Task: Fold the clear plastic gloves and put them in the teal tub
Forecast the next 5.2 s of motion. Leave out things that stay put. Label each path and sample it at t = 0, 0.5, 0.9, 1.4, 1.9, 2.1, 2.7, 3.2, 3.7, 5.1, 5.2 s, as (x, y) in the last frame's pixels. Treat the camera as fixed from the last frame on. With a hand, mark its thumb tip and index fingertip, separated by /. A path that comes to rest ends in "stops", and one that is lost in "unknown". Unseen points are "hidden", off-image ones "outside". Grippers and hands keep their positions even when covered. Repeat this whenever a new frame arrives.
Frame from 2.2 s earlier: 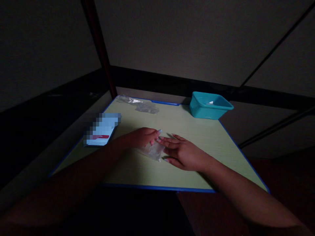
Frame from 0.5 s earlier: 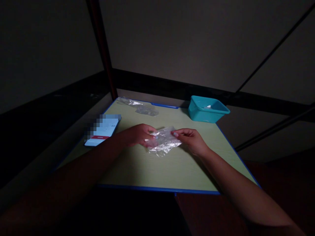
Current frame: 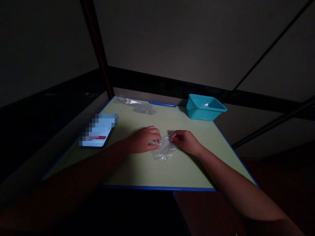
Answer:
left hand: (160, 147)/(159, 144) (164, 155)/(169, 151) (161, 143)/(161, 142) (159, 141)/(159, 143) (159, 143)/(160, 143) (159, 143)/(160, 143) (158, 148)/(160, 142) (158, 141)/(160, 142) (158, 148)/(157, 145) (161, 146)/(162, 143) (161, 145)/(161, 143)
right hand: (171, 140)/(171, 141) (170, 140)/(171, 136) (170, 143)/(168, 140) (166, 148)/(166, 147) (167, 150)/(167, 149) (167, 149)/(167, 149) (166, 145)/(167, 146) (164, 146)/(165, 146) (164, 145)/(163, 143) (170, 143)/(169, 142) (170, 144)/(168, 143)

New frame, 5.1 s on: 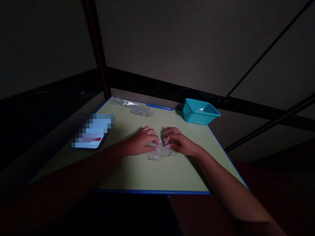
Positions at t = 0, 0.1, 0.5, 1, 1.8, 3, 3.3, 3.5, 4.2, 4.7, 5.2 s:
left hand: (158, 149)/(158, 146) (158, 147)/(157, 146) (158, 145)/(156, 146) (158, 144)/(156, 146) (155, 148)/(152, 149) (157, 150)/(159, 151) (158, 150)/(160, 153) (157, 150)/(160, 152) (158, 152)/(161, 152) (159, 151)/(162, 153) (160, 155)/(161, 154)
right hand: (167, 146)/(165, 145) (166, 147)/(165, 146) (164, 149)/(164, 148) (162, 150)/(164, 150) (166, 148)/(160, 136) (173, 139)/(174, 139) (168, 148)/(176, 150) (166, 147)/(174, 147) (166, 148)/(169, 147) (165, 145)/(169, 147) (165, 144)/(171, 146)

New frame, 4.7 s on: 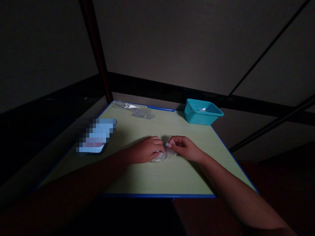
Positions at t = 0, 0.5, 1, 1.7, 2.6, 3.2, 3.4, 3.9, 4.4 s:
clear plastic glove: (164, 151) (165, 152) (162, 154) (160, 154) (161, 154) (158, 155) stops
left hand: (162, 154)/(165, 155) (162, 158)/(163, 157) (164, 159)/(165, 157) (165, 166)/(165, 159) (162, 160)/(162, 161) (159, 156)/(148, 160) (158, 157)/(147, 160) (157, 157)/(147, 161) (157, 153)/(145, 157)
right hand: (167, 148)/(171, 149) (167, 147)/(173, 148) (164, 150)/(166, 152) (163, 167)/(161, 135) (163, 154)/(159, 136) (165, 158)/(156, 142) (164, 159)/(154, 145) (160, 161)/(151, 145) (160, 161)/(151, 150)

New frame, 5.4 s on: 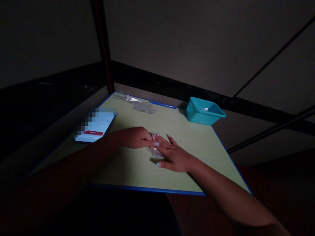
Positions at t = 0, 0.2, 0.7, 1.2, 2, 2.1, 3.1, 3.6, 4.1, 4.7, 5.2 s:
left hand: (155, 145)/(146, 150) (156, 144)/(149, 151) (160, 146)/(162, 144) (153, 154)/(158, 146) (156, 158)/(164, 140) (156, 158)/(164, 139) (154, 159)/(165, 134) (158, 140)/(155, 140) (156, 153)/(156, 143) (153, 158)/(155, 142) (153, 159)/(155, 142)
right hand: (156, 166)/(151, 141) (162, 158)/(156, 146) (159, 167)/(151, 159) (163, 160)/(158, 160) (166, 154)/(165, 160) (166, 155)/(166, 162) (160, 150)/(154, 139) (163, 152)/(157, 133) (161, 150)/(159, 148) (161, 152)/(159, 151) (171, 151)/(166, 159)

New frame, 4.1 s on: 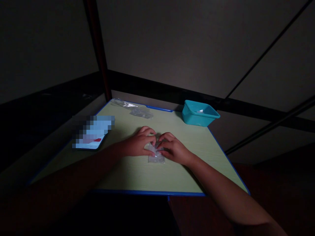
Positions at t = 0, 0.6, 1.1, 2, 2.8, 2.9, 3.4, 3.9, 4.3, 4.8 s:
left hand: (154, 156)/(153, 146) (152, 162)/(153, 145) (151, 163)/(153, 145) (150, 164)/(152, 145) (150, 164)/(152, 144) (151, 164)/(153, 144) (155, 142)/(153, 136) (155, 137)/(154, 139) (154, 137)/(150, 143) (150, 126)/(150, 129)
right hand: (158, 153)/(156, 151) (159, 155)/(157, 154) (168, 154)/(164, 161) (166, 156)/(155, 159) (160, 170)/(148, 149) (160, 171)/(148, 149) (161, 153)/(155, 147) (159, 147)/(160, 144) (164, 139)/(168, 149) (158, 165)/(147, 149)

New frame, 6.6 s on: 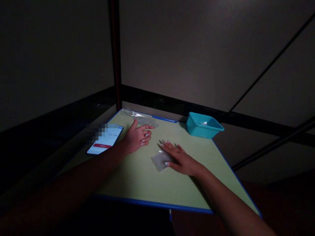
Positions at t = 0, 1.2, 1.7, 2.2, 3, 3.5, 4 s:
left hand: (137, 119)/(153, 127) (143, 120)/(153, 131) (161, 145)/(158, 144) (160, 164)/(166, 155) (159, 143)/(163, 139) (156, 137)/(160, 138) (158, 140)/(161, 140)
right hand: (166, 165)/(162, 146) (168, 158)/(165, 156) (170, 156)/(171, 158) (178, 156)/(171, 162) (163, 181)/(155, 155) (160, 191)/(150, 165) (163, 204)/(152, 164)

